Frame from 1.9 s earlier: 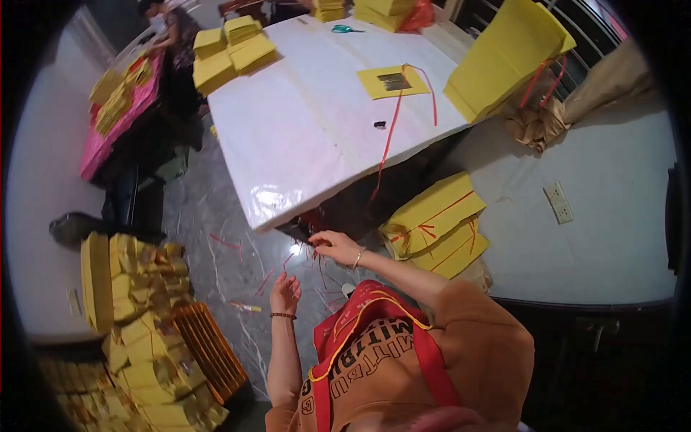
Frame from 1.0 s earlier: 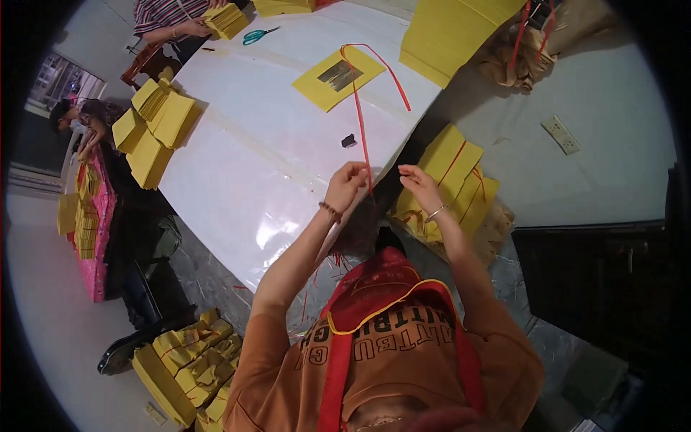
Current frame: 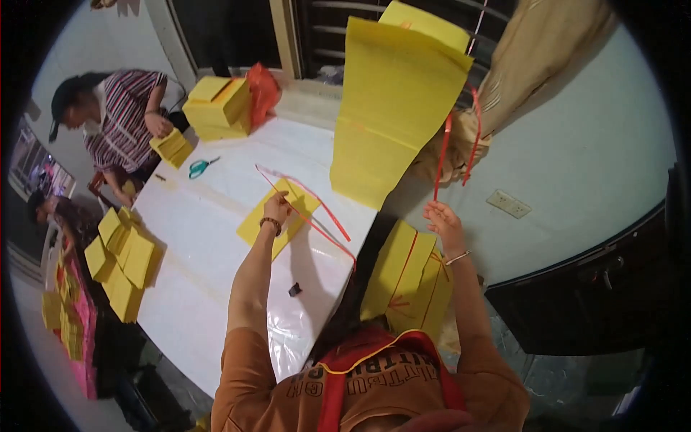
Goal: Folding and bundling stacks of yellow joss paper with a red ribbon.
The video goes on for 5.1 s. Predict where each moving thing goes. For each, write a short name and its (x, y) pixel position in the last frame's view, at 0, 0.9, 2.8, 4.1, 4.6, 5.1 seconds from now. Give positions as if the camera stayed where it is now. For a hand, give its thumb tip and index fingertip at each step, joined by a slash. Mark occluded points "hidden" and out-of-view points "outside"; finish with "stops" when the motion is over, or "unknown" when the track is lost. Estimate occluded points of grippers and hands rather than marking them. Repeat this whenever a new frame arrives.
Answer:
red ribbon strip: (442, 160) (508, 87) (442, 106) (424, 103) (410, 102) (431, 107)
left hand: (286, 204)/(287, 194) (362, 8)/(372, 33) (459, 38)/(438, 49) (422, 61)/(435, 64) (402, 48)/(412, 49) (420, 52)/(427, 52)
right hand: (429, 213)/(427, 204) (493, 88)/(474, 78) (428, 79)/(432, 71) (449, 137)/(450, 114) (417, 78)/(409, 69) (428, 82)/(422, 79)

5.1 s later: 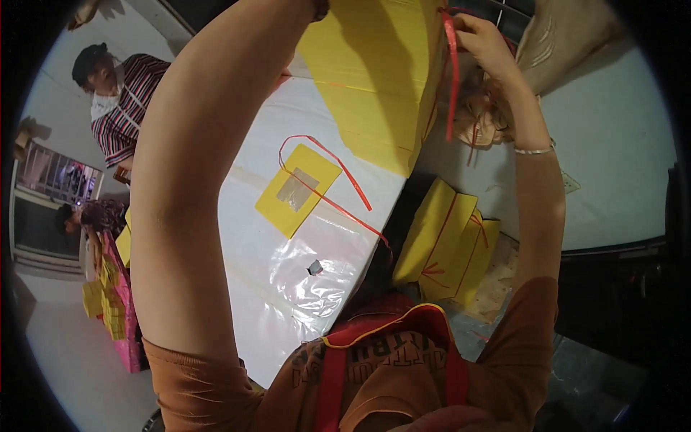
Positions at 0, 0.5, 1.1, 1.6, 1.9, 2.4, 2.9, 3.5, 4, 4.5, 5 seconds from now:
thick stack of yellow joss paper: (373, 27) (373, 27) (373, 27) (373, 27) (373, 27) (373, 27) (373, 27) (373, 27) (373, 27) (407, 20) (410, 17)
red ribbon strip: (452, 65) (439, 113) hidden hidden hidden hidden hidden hidden hidden hidden hidden
left hand: outside (429, 4)/outside (444, 13)/outside outside (329, 50)/outside (340, 83)/(358, 22) (342, 84)/(359, 29) (341, 83)/(359, 37) (340, 70)/(375, 55) (334, 63)/(376, 51) (344, 68)/(378, 45)
right hand: (447, 31)/(439, 28) (401, 276)/(404, 276) (427, 211)/(432, 192) (374, 96)/(436, 73) (387, 91)/(446, 72) (383, 91)/(439, 69) (384, 90)/(439, 71) (382, 91)/(438, 70) (389, 91)/(441, 70) (384, 82)/(449, 65) (391, 83)/(455, 54)

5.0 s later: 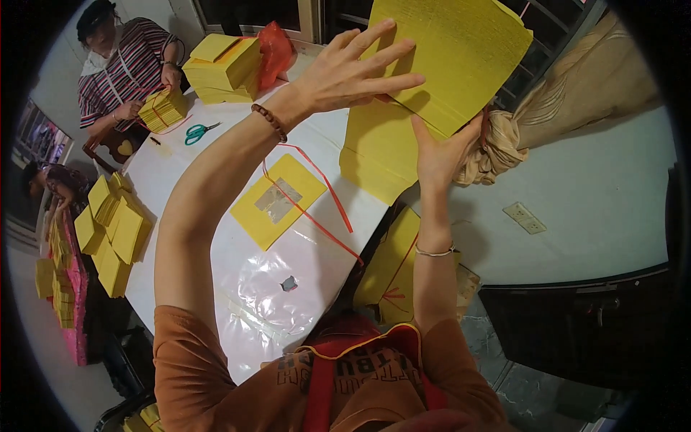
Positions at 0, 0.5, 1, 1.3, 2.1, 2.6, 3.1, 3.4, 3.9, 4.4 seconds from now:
thick stack of yellow joss paper: (456, 65) (453, 65) (457, 66) (451, 57) (424, 51) (400, 24) (176, 137) (181, 258) (216, 314) (215, 321)
long red ribbon: hidden hidden (488, 130) (488, 130) (488, 130) (496, 60) (300, 67) (217, 243) (237, 313) (241, 320)
left hand: (374, 91)/(422, 82) (369, 90)/(418, 81) (378, 89)/(421, 78) (370, 85)/(409, 74) (476, 25)/(434, 5) outside (61, 123)/(94, 81) (143, 287)/(144, 257) (196, 341)/(197, 326) (200, 349)/(197, 339)
right hand: (414, 118)/(479, 106) (422, 120)/(478, 108) (373, 117)/(377, 97) (394, 105)/(376, 91) (407, 102)/(374, 79) (393, 71)/(346, 55) (228, 136)/(170, 141) (221, 251)/(194, 251) (239, 323)/(219, 325) (235, 345)/(218, 350)

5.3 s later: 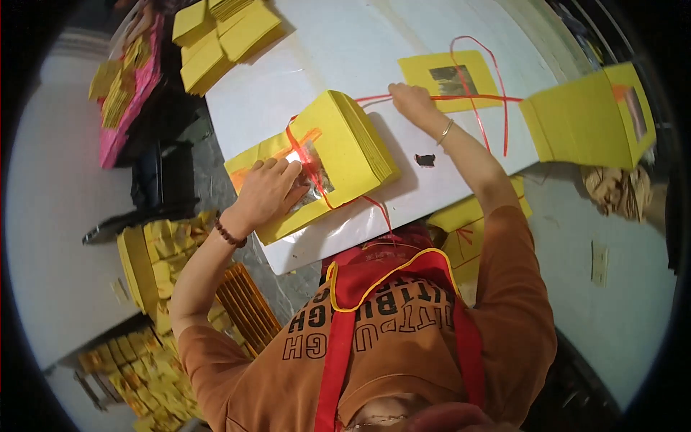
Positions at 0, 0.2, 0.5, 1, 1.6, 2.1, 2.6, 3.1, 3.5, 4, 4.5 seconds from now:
thick stack of yellow joss paper: (313, 164) (315, 164) (313, 169) (364, 164) stops
long red ribbon: (378, 98) (414, 24) (571, 44) (639, 91) hidden hidden (667, 171) hidden hidden (653, 116) hidden
left hand: (303, 188)/(293, 176) (308, 186)/(297, 174) (299, 185)/(293, 170) (625, 74)/(616, 61) unknown
right hand: (398, 93)/(396, 92) (422, 18)/(421, 19) unknown

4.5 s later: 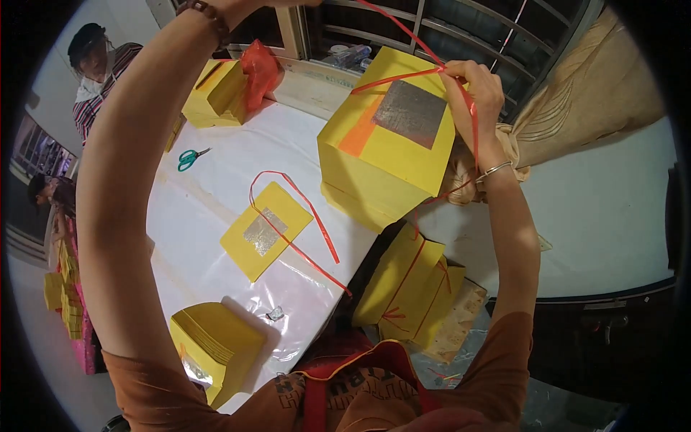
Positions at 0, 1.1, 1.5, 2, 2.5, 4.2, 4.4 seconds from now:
long red ribbon: (443, 69) (427, 68) (411, 115) (437, 95) (426, 105) (407, 163) (399, 165)
left hand: (325, 2)/outside (413, 54)/(408, 51) (374, 87)/(367, 83) (418, 83)/(423, 73) (400, 96)/(391, 94) (240, 84)/(239, 72) (166, 144)/(173, 135)
right hand: (443, 74)/(449, 74) (448, 97)/(443, 82) (470, 144)/(464, 155) (410, 107)/(403, 94) (423, 92)/(423, 94) (467, 209)/(461, 202) (405, 273)/(405, 268)

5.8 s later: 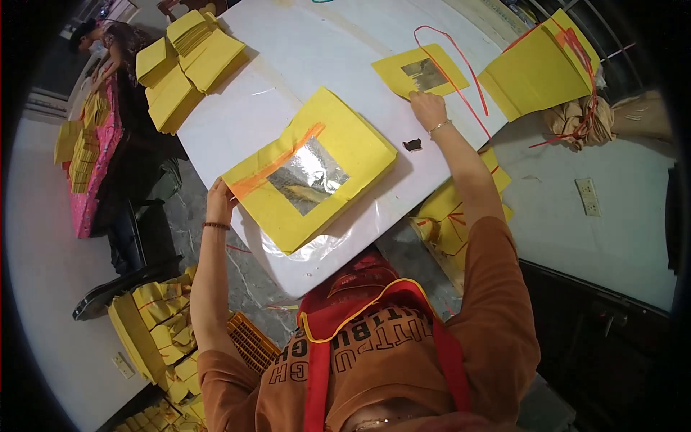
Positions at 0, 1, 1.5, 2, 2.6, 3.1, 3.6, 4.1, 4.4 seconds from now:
thick stack of yellow joss paper: (309, 173) (343, 153) (355, 167) (319, 216) (306, 207) (295, 208) (310, 208) (310, 209) (307, 203)
yellow joss paper sheet with foil: (422, 73) (406, 111) (406, 111) (406, 111) (406, 111) (406, 111) (406, 111) hidden hidden
left hand: (225, 176)/(233, 173) (267, 124)/(293, 132) (296, 132)/(320, 144) (273, 163)/(297, 164) (234, 263)/(264, 266) (234, 265)/(256, 274) (233, 260)/(266, 249) (254, 221)/(276, 190) (254, 217)/(278, 188)
right hand: (415, 101)/(416, 101) (402, 205)/(403, 189) (376, 213)/(366, 204) (330, 251)/(337, 232) (298, 176)/(301, 148) (298, 175)/(298, 151) (297, 187)/(304, 153) (319, 196)/(326, 168) (278, 224)/(291, 194)

